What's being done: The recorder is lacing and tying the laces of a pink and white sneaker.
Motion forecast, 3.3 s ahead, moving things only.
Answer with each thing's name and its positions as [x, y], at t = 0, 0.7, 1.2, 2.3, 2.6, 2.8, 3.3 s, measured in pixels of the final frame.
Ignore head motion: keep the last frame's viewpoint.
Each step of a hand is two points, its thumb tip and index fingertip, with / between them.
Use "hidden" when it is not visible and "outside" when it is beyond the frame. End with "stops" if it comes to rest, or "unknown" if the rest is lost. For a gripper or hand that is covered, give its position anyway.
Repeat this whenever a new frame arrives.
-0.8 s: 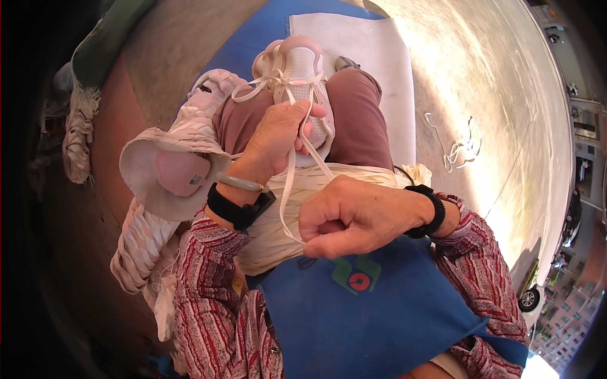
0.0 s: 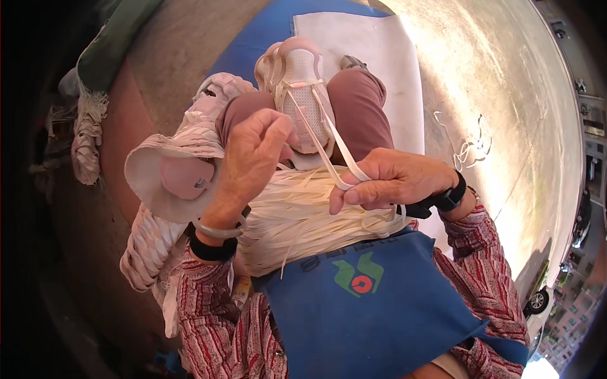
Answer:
white flat shoelace: [334, 156] [340, 148] [355, 156] [308, 153] [304, 152] stops
left hand: [293, 125]/[294, 129] [277, 84]/[271, 84] [271, 96]/[268, 114] [278, 89]/[278, 83] [283, 91]/[279, 88] [244, 57]/[241, 50] [271, 86]/[277, 85]
right hand: [348, 202]/[335, 213] [370, 197]/[353, 221] [414, 239]/[395, 252] [326, 216]/[350, 206] [324, 214]/[351, 201] [316, 212]/[341, 201] [320, 210]/[345, 201]

